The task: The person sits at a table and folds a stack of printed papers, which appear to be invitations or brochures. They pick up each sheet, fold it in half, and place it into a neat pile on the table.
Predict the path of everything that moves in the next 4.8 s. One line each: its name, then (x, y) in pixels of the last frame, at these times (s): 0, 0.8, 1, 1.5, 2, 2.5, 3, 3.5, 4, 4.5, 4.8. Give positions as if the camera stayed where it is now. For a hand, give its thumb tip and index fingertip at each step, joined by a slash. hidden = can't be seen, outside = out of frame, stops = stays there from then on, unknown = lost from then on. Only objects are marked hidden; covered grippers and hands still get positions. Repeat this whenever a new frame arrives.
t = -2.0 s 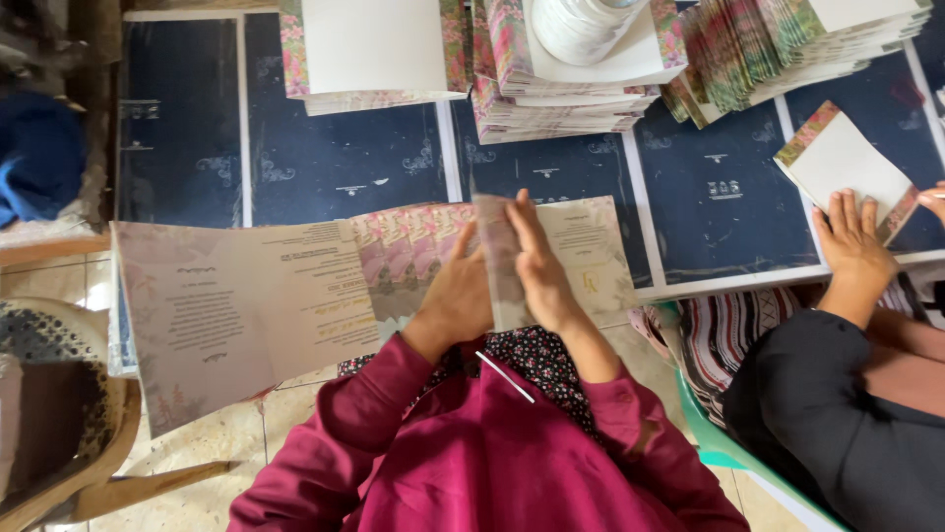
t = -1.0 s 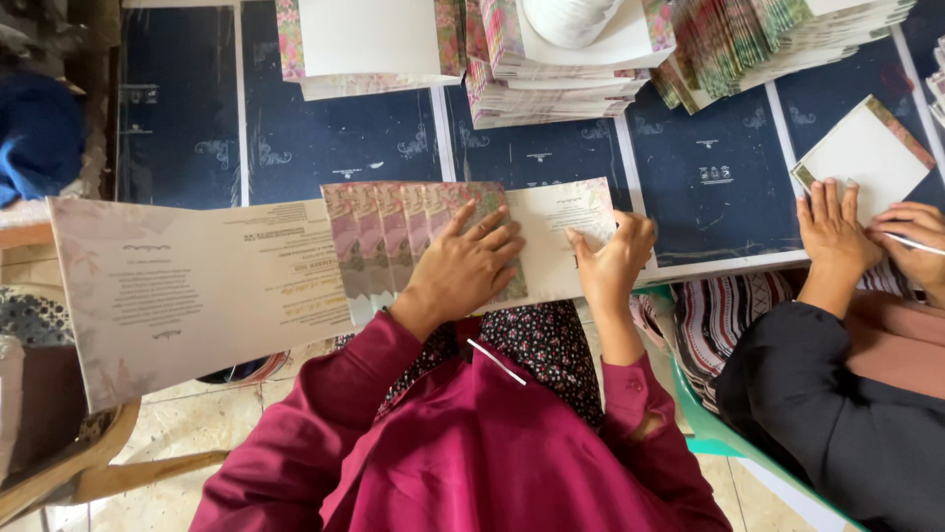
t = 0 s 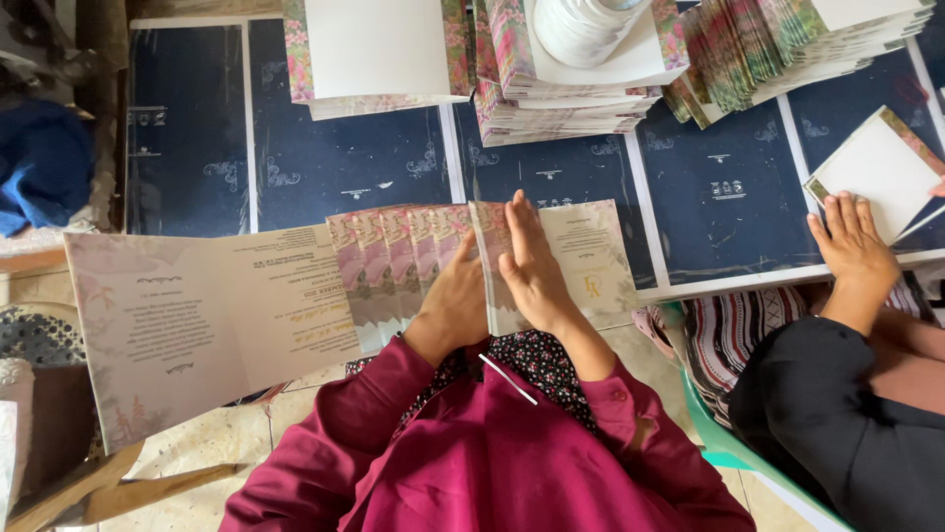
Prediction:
stack of floral tri-fold invitations: (328, 293) (331, 299) (335, 295) (318, 297) (310, 299) (310, 300) (324, 291) (313, 298) stops
left hand: (514, 306)/(524, 281) (540, 305)/(547, 285) (552, 312)/(554, 285) (533, 312)/(540, 280) (530, 310)/(543, 270) (484, 260)/(494, 217) (562, 326)/(554, 283) (536, 313)/(537, 279) (532, 311)/(541, 274) (491, 281)/(490, 232) (359, 309)/(378, 258)
right hand: (505, 266)/(509, 211) (575, 267)/(625, 242) (575, 265)/(620, 250) (594, 272)/(630, 246) (611, 238)/(550, 194) (485, 268)/(493, 221) (579, 265)/(619, 252) (585, 269)/(622, 252) (622, 232)/(547, 207) (502, 263)/(510, 219) (600, 284)/(589, 255)

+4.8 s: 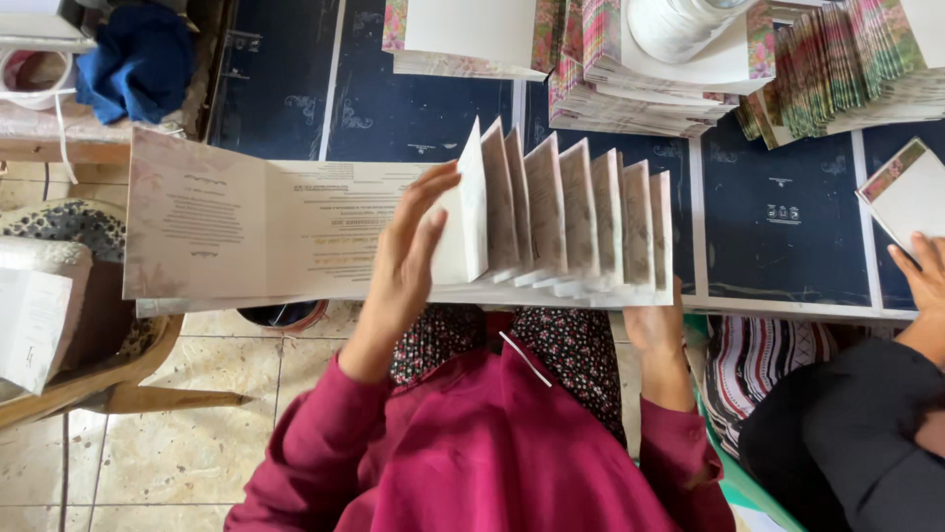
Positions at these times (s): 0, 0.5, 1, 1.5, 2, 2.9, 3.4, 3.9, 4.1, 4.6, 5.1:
stack of floral tri-fold invitations: (369, 229) (506, 236) (518, 242) (464, 143) (266, 79) (294, 87) stops
stack of floral tri-fold invitations: hidden hidden hidden (508, 258) (508, 258) (508, 258) (509, 242) (508, 243) (507, 239) (502, 239) (499, 246)
left hand: (441, 218)/(461, 181) (612, 291)/(614, 251) (368, 251)/(324, 200) (278, 242)/(265, 223) (210, 234)/(184, 258) (402, 247)/(415, 225) (576, 290)/(593, 252) (571, 290)/(590, 251) (570, 288)/(590, 249) (512, 220)/(529, 189) (578, 280)/(601, 273)
right hand: (646, 271)/(639, 242) (696, 324)/(649, 250) (627, 278)/(662, 250) (619, 165)/(670, 97) unknown

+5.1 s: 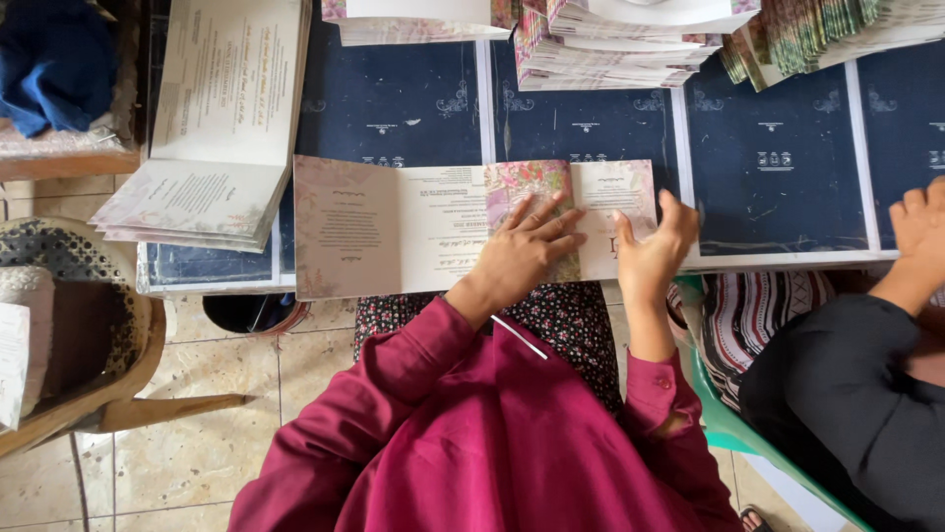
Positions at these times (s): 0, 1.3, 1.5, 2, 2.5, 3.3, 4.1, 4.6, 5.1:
stack of floral tri-fold invitations: (475, 229) (449, 227) (449, 229) (436, 232) (432, 233) (426, 230) (403, 235) stops
left hand: (562, 257)/(584, 247) (511, 187)/(534, 154) (526, 232)/(548, 183) (560, 260)/(572, 244) (552, 262)/(573, 233) (516, 215)/(529, 164) (557, 256)/(566, 235) (554, 256)/(571, 223) (480, 198)/(483, 153)
right hand: (612, 222)/(647, 202) (515, 218)/(538, 168) (543, 224)/(536, 183) (609, 229)/(656, 212) (716, 229)/(663, 190) (516, 228)/(531, 171) (609, 229)/(656, 209) (712, 191)/(634, 163) (505, 224)/(528, 171)

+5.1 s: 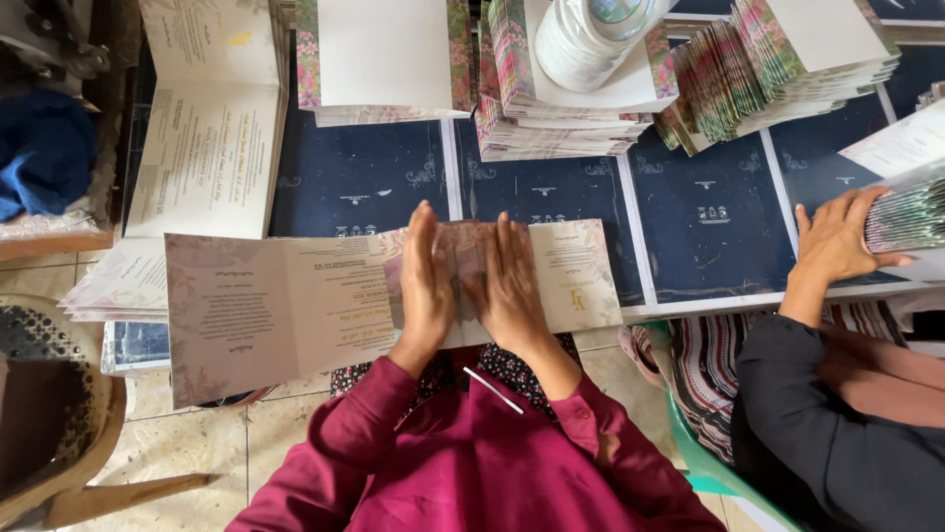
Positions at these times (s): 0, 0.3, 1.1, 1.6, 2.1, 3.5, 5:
stack of floral tri-fold invitations: (376, 299) (378, 295) (358, 294) (356, 297) (355, 300) (366, 157) (192, 169)
left hand: (446, 262)/(447, 221) (507, 298)/(530, 260) (520, 318)/(531, 290) (516, 312)/(526, 291) (425, 252)/(445, 226) (136, 345)/(128, 320) unknown
right hand: (472, 283)/(491, 235) (551, 280)/(542, 253) (605, 281)/(613, 256) (544, 262)/(523, 219) (519, 276)/(522, 238) (544, 164)/(599, 59) (576, 301)/(609, 277)

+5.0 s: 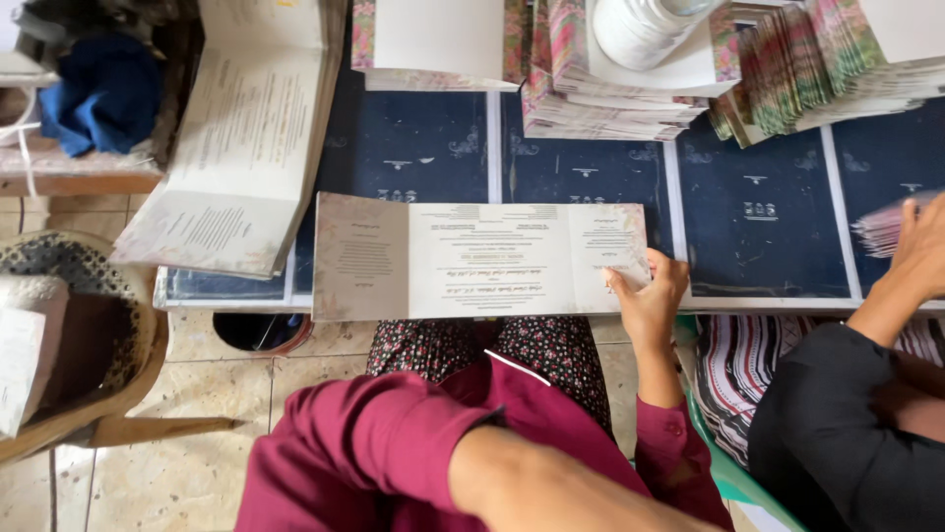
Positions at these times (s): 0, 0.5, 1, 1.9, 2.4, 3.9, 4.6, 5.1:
stack of floral tri-fold invitations: (489, 260) (489, 260) (485, 251) (486, 253) (476, 258) (457, 259) (440, 256) (440, 251)
right hand: (609, 280)/(646, 258) (607, 278)/(643, 258) (603, 281)/(648, 254) (548, 244)/(559, 193) (595, 258)/(634, 231) (577, 251)/(594, 224) (686, 256)/(653, 219) (543, 240)/(546, 195)

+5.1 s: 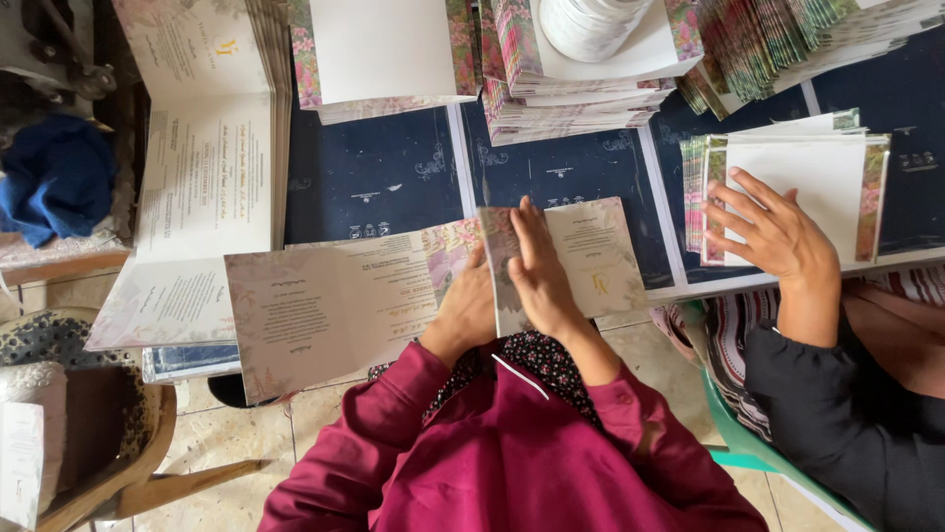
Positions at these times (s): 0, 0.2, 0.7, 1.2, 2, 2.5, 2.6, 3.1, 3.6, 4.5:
stack of floral tri-fold invitations: (421, 290) (421, 291) (418, 296) (400, 298) (399, 298) (397, 294) (399, 297) (395, 297) (382, 298) (384, 301)
left hand: (517, 301)/(534, 281) (475, 262)/(462, 203) (556, 299)/(565, 284) (535, 296)/(551, 276) (533, 294)/(551, 270) (530, 299)/(535, 283) (501, 259)/(514, 242) (552, 302)/(563, 284) (538, 305)/(547, 285) (481, 266)/(490, 232)
right hand: (520, 267)/(518, 217) (500, 271)/(506, 228) (582, 270)/(634, 249) (627, 268)/(640, 238) (680, 250)/(630, 223) (549, 276)/(523, 217) (521, 282)/(516, 224) (582, 265)/(631, 239) (590, 275)/(633, 249) (496, 276)/(511, 227)

